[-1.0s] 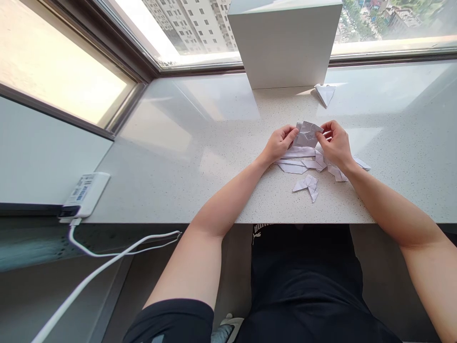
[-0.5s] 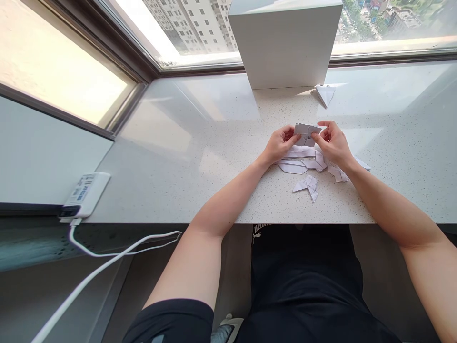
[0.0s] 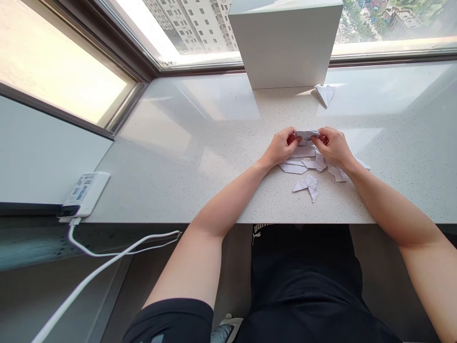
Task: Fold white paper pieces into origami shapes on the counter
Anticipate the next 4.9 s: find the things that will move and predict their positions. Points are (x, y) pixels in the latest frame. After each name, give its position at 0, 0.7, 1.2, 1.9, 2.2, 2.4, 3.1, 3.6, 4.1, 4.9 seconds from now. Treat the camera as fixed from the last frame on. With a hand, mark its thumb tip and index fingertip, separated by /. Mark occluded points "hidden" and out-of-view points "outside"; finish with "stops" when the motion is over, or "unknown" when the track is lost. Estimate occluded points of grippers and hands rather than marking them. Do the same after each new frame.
square folded paper stack: (306, 137) (306, 135) (307, 135) (307, 136) (305, 133) (308, 131) (352, 96) stops
right hand: (311, 137)/(317, 143) (309, 140)/(315, 143) (311, 139)/(318, 144) (312, 142)/(314, 145) (311, 138)/(312, 141) (315, 134)/(316, 137) (359, 103)/(361, 98) (361, 100)/(361, 93) (350, 123)/(349, 119) (309, 152)/(305, 150)

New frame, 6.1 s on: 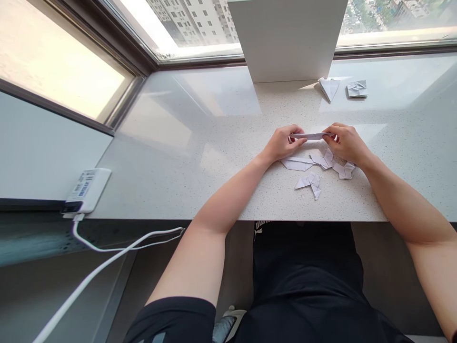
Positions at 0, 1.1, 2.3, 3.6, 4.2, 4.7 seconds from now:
long white paper boat: hidden (356, 156) (349, 134) (316, 139) (317, 132) (316, 135)
left hand: (309, 139)/(303, 138) (296, 130)/(297, 132) (298, 133)/(296, 134) (302, 143)/(307, 141) stops
right hand: (319, 137)/(315, 140) (337, 159)/(345, 149) (338, 124)/(341, 126) (309, 138)/(301, 140) (323, 132)/(316, 130) (320, 137)/(314, 133)

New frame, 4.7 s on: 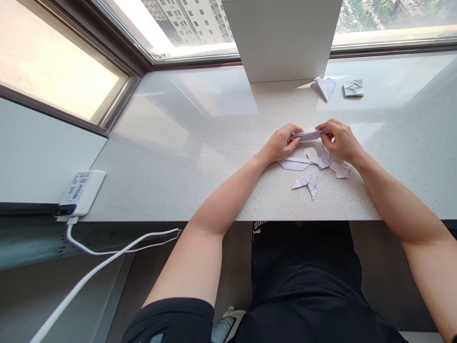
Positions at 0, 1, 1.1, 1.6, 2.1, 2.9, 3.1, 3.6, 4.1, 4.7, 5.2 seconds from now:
long white paper boat: (313, 134) (312, 133) (311, 132) (310, 130) (308, 128) (308, 128) (308, 127) hidden hidden hidden hidden
long white paper boat: (294, 164) (294, 164) (294, 164) (294, 164) (298, 166) (299, 148) (299, 142) (313, 132) (312, 133) (310, 137) (308, 137)
right hand: (317, 136)/(311, 133) (319, 131)/(319, 130) (317, 133)/(317, 129) (294, 168)/(292, 157) (303, 172)/(308, 164) (301, 153)/(313, 149) (305, 145)/(310, 140) (324, 128)/(323, 127) (323, 131)/(322, 131) (316, 138)/(317, 126) (316, 138)/(316, 134)

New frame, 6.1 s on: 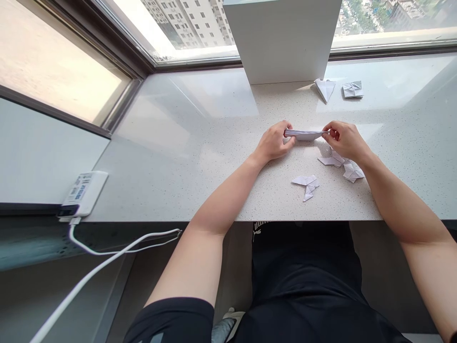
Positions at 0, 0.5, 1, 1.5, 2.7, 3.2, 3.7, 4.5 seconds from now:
long white paper boat: (306, 135) (307, 135) (307, 135) (308, 135) (323, 120) (326, 115) stops
long white paper boat: (306, 136) (307, 136) (307, 136) (308, 136) (323, 120) (326, 115) stops
right hand: (318, 135)/(321, 136) (320, 134)/(321, 135) (321, 134)/(322, 135) (321, 134)/(323, 136) (341, 117)/(344, 117) (344, 113)/(346, 111) (340, 116)/(344, 113) (342, 134)/(346, 131)

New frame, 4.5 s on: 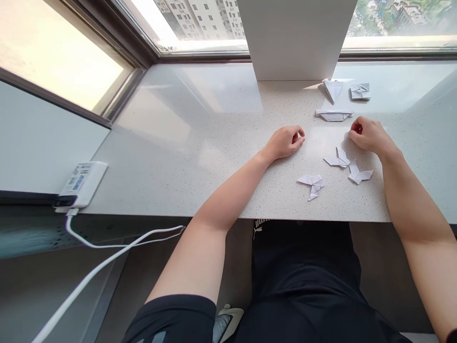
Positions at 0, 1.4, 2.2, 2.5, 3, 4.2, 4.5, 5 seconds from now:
white paper butterfly: (338, 159) (315, 143) (308, 134) (309, 134) (309, 135) (313, 141) stops
white paper butterfly: (312, 184) (312, 184) (313, 184) (310, 183) (328, 139) (317, 143) (313, 138) (312, 138)
left hand: (301, 140)/(302, 141) (316, 148)/(312, 146) (303, 138)/(306, 138) (303, 139)/(305, 139) (305, 140)/(307, 140) (311, 146)/(312, 147) (312, 142)/(310, 143) (309, 142)/(308, 143)
right hand: (347, 136)/(352, 133) (311, 146)/(315, 146) (314, 194)/(313, 178) (314, 191)/(313, 180) (319, 144)/(323, 138) (318, 145)/(313, 142) (340, 164)/(343, 150) (343, 176)/(344, 162)

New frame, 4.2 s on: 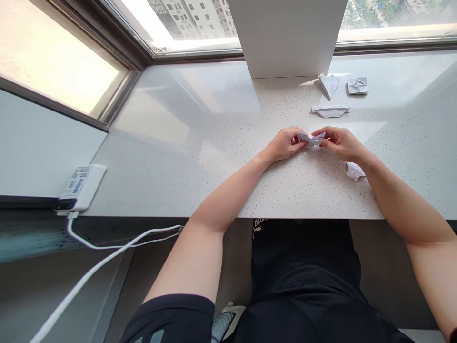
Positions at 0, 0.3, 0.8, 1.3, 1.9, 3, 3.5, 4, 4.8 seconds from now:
white paper butterfly: (313, 140) (309, 135) (308, 135) (309, 134) (308, 132) hidden hidden hidden hidden
white paper butterfly: (355, 171) (355, 171) (352, 170) (341, 161) (339, 159) (315, 134) (311, 138) stops
left hand: (307, 143)/(308, 144) (308, 139)/(306, 140) (305, 139)/(304, 140) (305, 139)/(304, 140) (302, 137)/(303, 139) (307, 143)/(302, 133) (308, 142)/(304, 142) (306, 144)/(305, 138) (305, 144)/(304, 142)
right hand: (314, 142)/(309, 139) (337, 161)/(340, 147) (341, 173)/(341, 159) (327, 148)/(327, 141) (338, 167)/(342, 153) (315, 132)/(317, 137) (315, 141)/(316, 143) (313, 141)/(314, 144) (311, 141)/(312, 144)

